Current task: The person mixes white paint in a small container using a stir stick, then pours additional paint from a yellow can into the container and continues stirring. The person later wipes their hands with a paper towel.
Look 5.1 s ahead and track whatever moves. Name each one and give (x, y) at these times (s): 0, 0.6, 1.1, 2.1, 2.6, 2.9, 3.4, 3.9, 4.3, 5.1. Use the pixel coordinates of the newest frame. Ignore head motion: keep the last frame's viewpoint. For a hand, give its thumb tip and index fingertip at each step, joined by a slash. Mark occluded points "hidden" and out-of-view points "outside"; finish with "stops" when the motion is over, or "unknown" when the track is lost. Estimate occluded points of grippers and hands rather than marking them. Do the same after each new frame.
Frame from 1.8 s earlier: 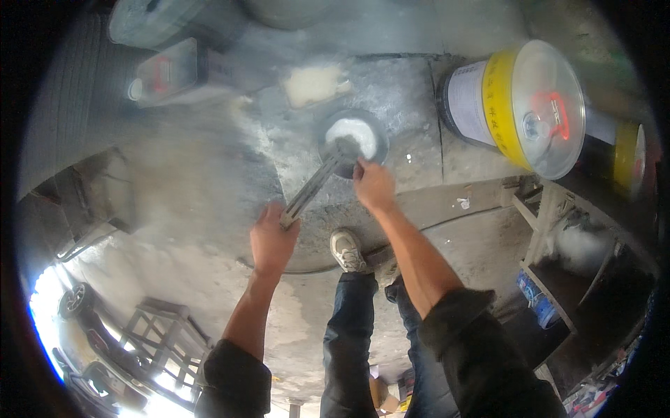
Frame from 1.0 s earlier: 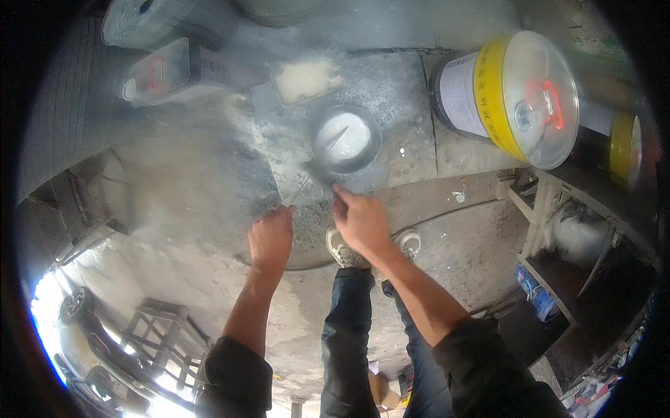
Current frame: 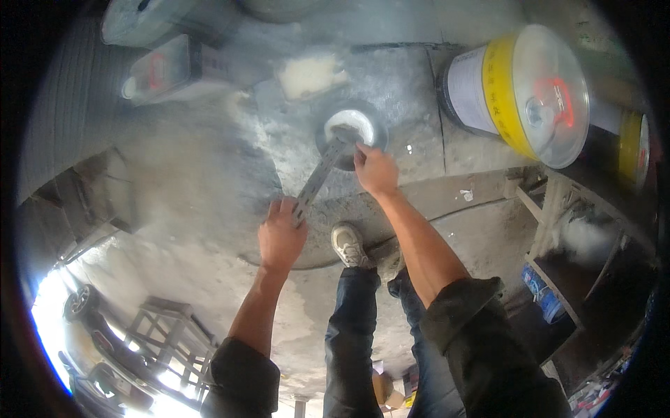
slotted metal stir stick: (317, 180) (314, 176) (313, 175) (230, 279) outside hidden hidden hidden (580, 409) hidden
small gray scraper: (349, 139) (323, 170) (328, 173) hidden hidden hidden hidden hidden hidden hidden
crumpled white rag: hidden hidden hidden hidden (588, 382) (588, 382) (592, 377) (587, 408) hidden (576, 413)
left hand: (300, 218)/(293, 203) (296, 212)/(293, 211) (293, 201)/(296, 215) (248, 344)/(237, 336) outside unknown
right hand: (353, 156)/(353, 146) (341, 191)/(341, 181) (344, 197)/(342, 184) (427, 307)/(421, 283) (556, 404)/(558, 394) (575, 381)/(580, 375) (590, 383)/(593, 375) unknown

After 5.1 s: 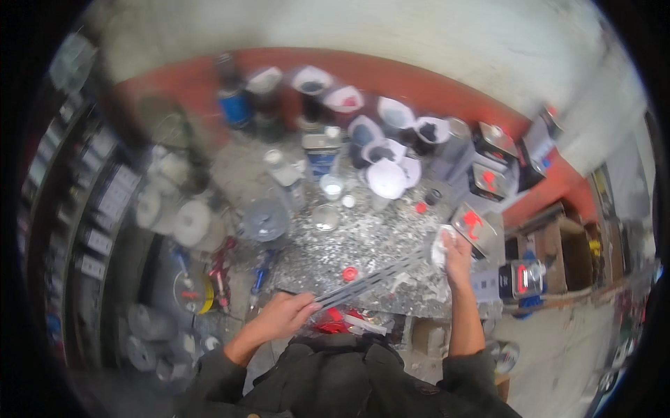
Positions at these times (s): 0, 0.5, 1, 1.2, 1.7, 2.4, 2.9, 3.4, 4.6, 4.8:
slotted metal stir stick: (372, 280) (276, 150) (194, 170) (187, 178) hidden hidden hidden hidden hidden hidden
crumpled white rag: (443, 246) (380, 149) (235, 147) (299, 177) (397, 263) stops
white paper towel roll: (365, 325) (365, 325) (365, 325) (365, 325) (365, 325) (405, 335) (432, 372) (443, 365) (416, 356) (408, 346)
white paper towel sheet: hidden hidden hidden hidden hidden hidden (437, 374) (449, 371) (439, 378) (448, 385)
left hand: (317, 307)/(305, 311) (236, 292)/(218, 252) (179, 291)/(220, 261) (210, 301)/(254, 293) (324, 331)/(330, 325) (393, 340)/(392, 329) (424, 373)/(429, 358) (435, 367)/(442, 356) (417, 348)/(414, 348) (406, 337)/(399, 337)
right hand: (443, 233)/(436, 234) (389, 132)/(382, 134) (232, 135)/(237, 127) (298, 167)/(306, 162) (443, 282)/(442, 277) (424, 381)/(425, 375) (450, 370)/(449, 362) (457, 374)/(454, 373) (465, 377)/(461, 374) (471, 385)/(467, 379)

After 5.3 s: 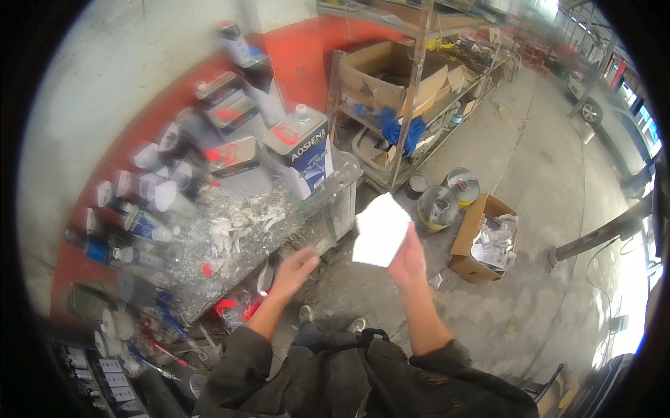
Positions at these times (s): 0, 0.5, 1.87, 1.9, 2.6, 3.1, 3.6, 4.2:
white paper towel sheet: (380, 231) (377, 243) (390, 122) (391, 124) (412, 171) (415, 178) stops
blue and white AOSHENE solvent can: (300, 153) (300, 153) (338, 132) (343, 132) (360, 146) (364, 151) stops
left hand: (316, 261)/(312, 251) (351, 232)/(355, 228) (340, 151)/(324, 109) (344, 150)/(330, 108) (389, 167)/(399, 128) (395, 173)/(408, 136) stops
right hand: (411, 223)/(389, 213) (397, 241)/(394, 240) (394, 119)/(388, 119) (394, 118)/(388, 119) (415, 161)/(411, 166) (419, 168)/(414, 170) stops

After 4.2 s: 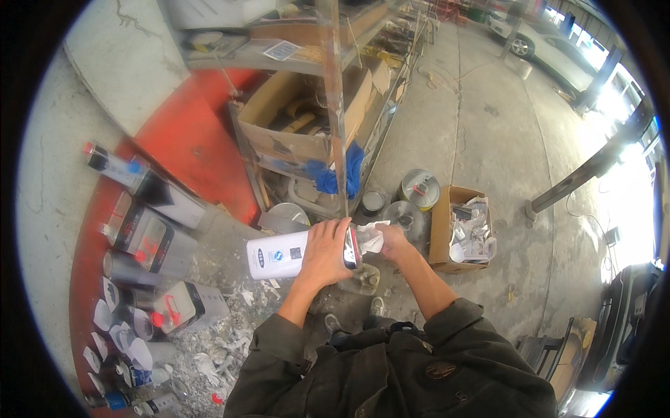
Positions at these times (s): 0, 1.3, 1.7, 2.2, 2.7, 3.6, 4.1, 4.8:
white paper towel sheet: (372, 237) (391, 235) (484, 247) (550, 268) (549, 269) (546, 300) (553, 290) (540, 317)
blue and white AOSHENE solvent can: (304, 253) (232, 267) (268, 290) stops
left hand: (349, 267)/(348, 219) (208, 291)/(181, 261) (409, 265)/(412, 230) (545, 265)/(546, 257) (542, 244)/(547, 261) (557, 273)/(553, 306) (549, 263)/(553, 287) (517, 343)/(536, 322)
right hand: (376, 224)/(369, 226) (408, 228)/(393, 221) (494, 245)/(486, 226) (548, 284)/(549, 265) (537, 279)/(554, 265) (548, 295)/(546, 297) (541, 295)/(547, 282) (532, 314)/(537, 313)

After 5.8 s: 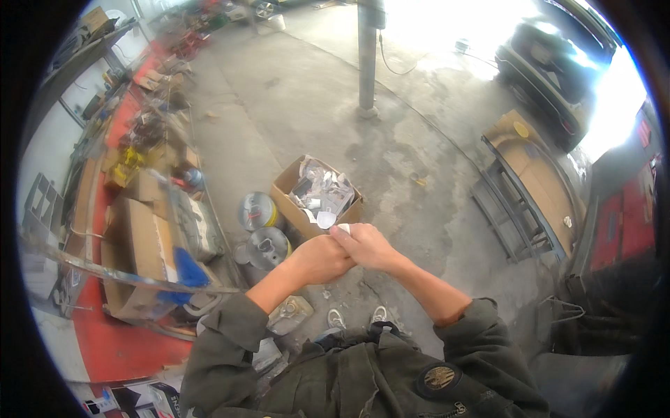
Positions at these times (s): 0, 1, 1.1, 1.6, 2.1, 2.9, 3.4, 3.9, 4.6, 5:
white paper towel sheet: (343, 229) (345, 241) (348, 239) (348, 216) (343, 237) (357, 232) (355, 236) (359, 234) (367, 213) (367, 248)
left hand: (342, 267)/(360, 257) (355, 223)/(332, 170) (349, 223)/(347, 171) (353, 207)/(312, 171) (351, 235)/(314, 181) (344, 229)/(303, 179) (352, 237)/(354, 202) (352, 232)/(343, 219) (377, 224)/(367, 193) (364, 249)/(369, 235)
right hand: (333, 228)/(338, 241) (343, 225)/(336, 234) (340, 226)/(337, 236) (347, 210)/(340, 198) (341, 226)/(328, 227) (368, 216)/(347, 212) (357, 217)/(339, 214) (375, 204)/(344, 198) (407, 177)/(387, 151) (443, 163)/(396, 144)

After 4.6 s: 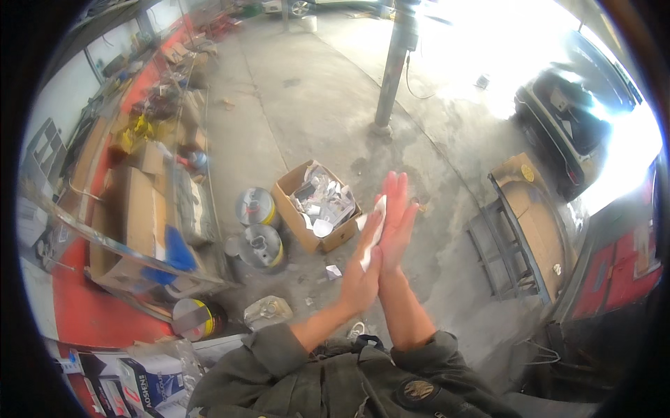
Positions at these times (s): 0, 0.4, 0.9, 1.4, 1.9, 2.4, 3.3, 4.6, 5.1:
white paper towel sheet: (373, 232) (364, 265) (327, 203) (331, 252) (320, 237) (321, 259) (337, 253) (325, 253) (314, 246)
left hand: (381, 245)/(376, 212) (362, 266)/(367, 253) (324, 219)/(341, 202) (325, 225)/(351, 217) (332, 224)/(333, 199) (333, 249)/(335, 225) (349, 247)/(359, 229) (338, 244)/(347, 231) (294, 222)/(330, 207)
right hand: (418, 205)/(401, 175) (453, 196)/(411, 169) (387, 208)/(341, 200) (328, 235)/(327, 200) (329, 244)/(330, 215) (355, 220)/(344, 211) (335, 250)/(332, 241) (376, 265)/(369, 226) (348, 268)/(364, 220)

